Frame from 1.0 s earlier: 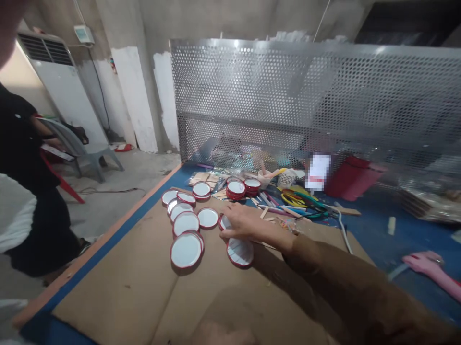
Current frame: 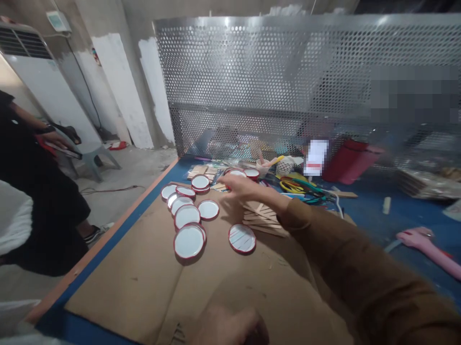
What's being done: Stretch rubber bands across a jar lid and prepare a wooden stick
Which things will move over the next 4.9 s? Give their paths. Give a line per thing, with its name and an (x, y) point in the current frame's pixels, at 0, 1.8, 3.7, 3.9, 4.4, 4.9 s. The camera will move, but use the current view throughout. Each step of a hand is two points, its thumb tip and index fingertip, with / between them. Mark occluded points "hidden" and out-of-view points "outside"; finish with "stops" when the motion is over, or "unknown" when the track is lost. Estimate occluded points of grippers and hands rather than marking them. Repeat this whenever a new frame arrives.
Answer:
red-rimmed white jar lid with rubber bands: (242, 238) (242, 238) (242, 238) (242, 238) (242, 240) (240, 248)
red-rimmed white jar lid: (189, 241) (189, 242) hidden (218, 206) stops
left hand: outside outside/(267, 337) outside/(265, 342) outside/(265, 341) outside/(266, 342) (260, 334)/(260, 328)
right hand: (219, 197)/(217, 184) (198, 241)/(190, 222) unknown

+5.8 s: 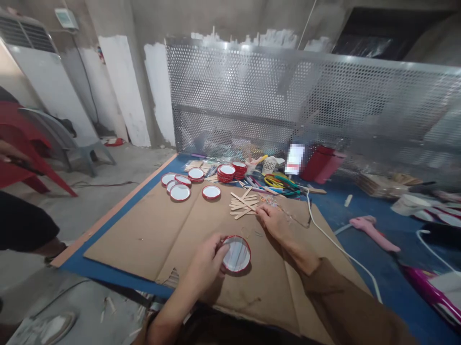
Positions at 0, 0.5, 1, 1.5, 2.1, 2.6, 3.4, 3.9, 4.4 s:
red-rimmed white jar lid with rubber bands: (236, 254) (237, 252) (234, 243) (234, 246) (230, 251) (229, 251) (222, 224) stops
flat wooden craft stick: hidden hidden hidden hidden hidden hidden hidden (220, 218) (228, 237)
left hand: (228, 244)/(233, 242) (232, 244)/(231, 244) (228, 237)/(230, 231) (228, 237)/(229, 231) (225, 238)/(232, 237) (223, 238)/(229, 238) (219, 230)/(221, 236) (228, 232)/(228, 225) (232, 235)/(233, 250)
right hand: (256, 208)/(256, 216) (251, 222)/(247, 223) (247, 223)/(248, 231) (241, 227)/(237, 237) (239, 238)/(236, 241) (240, 234)/(235, 241) (244, 203)/(246, 205) (227, 233)/(223, 239) unknown

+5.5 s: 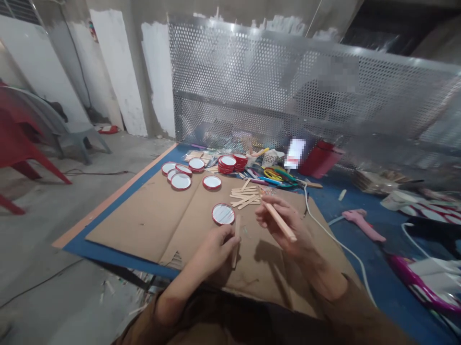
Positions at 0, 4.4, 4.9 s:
flat wooden craft stick: (236, 241) (235, 255) (239, 240)
peach-colored pen: (279, 221) (246, 220) (245, 220)
left hand: (237, 237)/(231, 245) (240, 243)/(236, 253) (240, 246)/(235, 254)

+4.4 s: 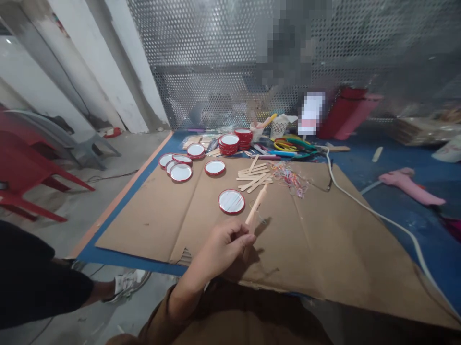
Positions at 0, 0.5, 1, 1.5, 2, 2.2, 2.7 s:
flat wooden craft stick: (247, 249) (250, 231) (252, 236) (253, 238) (257, 230) (255, 229) (254, 233)
peach-colored pen: (256, 207) (254, 207) (256, 209) (255, 209) (268, 204) (298, 195) (308, 217)
left hand: (252, 235)/(248, 246) (252, 237)/(247, 247) (253, 237)/(250, 245) (260, 229)/(252, 238) (259, 227)/(256, 238) (257, 226)/(254, 240) (254, 229)/(247, 242)

